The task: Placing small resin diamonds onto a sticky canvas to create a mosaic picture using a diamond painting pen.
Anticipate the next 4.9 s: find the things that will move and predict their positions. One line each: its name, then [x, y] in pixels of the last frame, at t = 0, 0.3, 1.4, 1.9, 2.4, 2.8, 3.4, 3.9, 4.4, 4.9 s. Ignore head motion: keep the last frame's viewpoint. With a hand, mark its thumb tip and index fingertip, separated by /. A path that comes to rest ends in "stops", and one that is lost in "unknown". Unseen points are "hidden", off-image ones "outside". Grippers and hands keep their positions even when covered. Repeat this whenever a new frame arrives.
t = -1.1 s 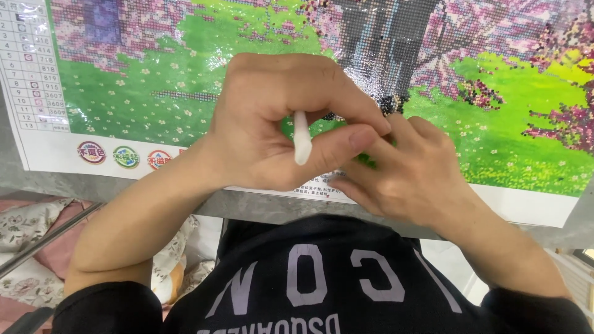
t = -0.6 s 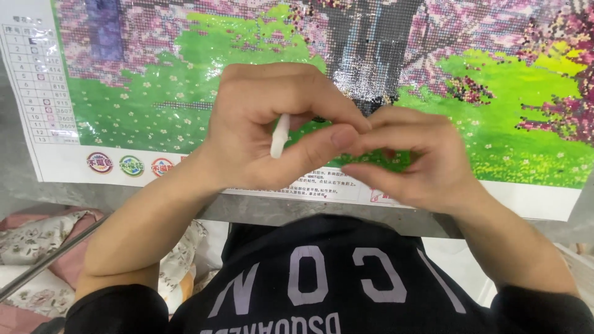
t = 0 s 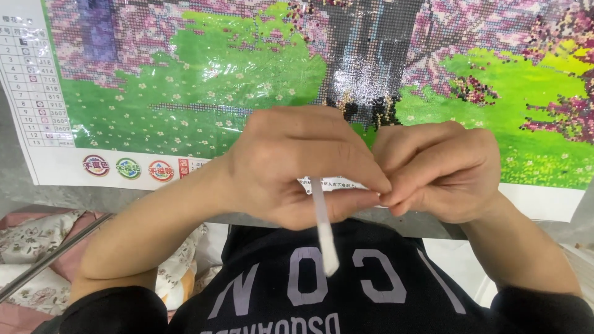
white diamond painting pen: [322, 219] [321, 228] [327, 255] [331, 260] [328, 260] [318, 239] [315, 234] [315, 236] [314, 228] [314, 227]
left hand: [378, 196]/[385, 189] [381, 211]/[386, 198] [387, 240]/[391, 228] [384, 238]/[390, 230] [377, 244]/[388, 235] [384, 255]/[373, 225] [382, 250]/[371, 221] [381, 250]/[370, 221] [382, 241]/[370, 216] [382, 245]/[369, 215]
right hand: [393, 210]/[384, 198] [399, 218]/[389, 216] [398, 254]/[390, 229] [391, 249]/[390, 229] [394, 242]/[388, 240] [388, 256]/[387, 246] [388, 259]/[388, 245] [389, 258]/[389, 244] [379, 254]/[388, 236] [383, 250]/[389, 237]

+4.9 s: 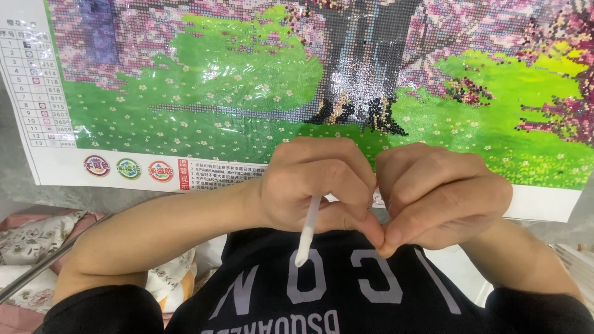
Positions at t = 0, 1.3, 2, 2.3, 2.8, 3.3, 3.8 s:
white diamond painting pen: [309, 225] [310, 218] [311, 218] [312, 219] [319, 224] [319, 210] [166, 128]
left hand: [376, 242]/[363, 212] [377, 242]/[364, 212] [377, 241]/[363, 213] [377, 242]/[365, 213] [376, 254]/[367, 216] [372, 250]/[362, 213] [230, 95]/[182, 84]
right hand: [377, 247]/[383, 235] [374, 242]/[384, 232] [381, 240]/[379, 234] [381, 244]/[380, 234] [378, 258]/[387, 243] [411, 257]/[418, 243] [542, 240]/[485, 216]

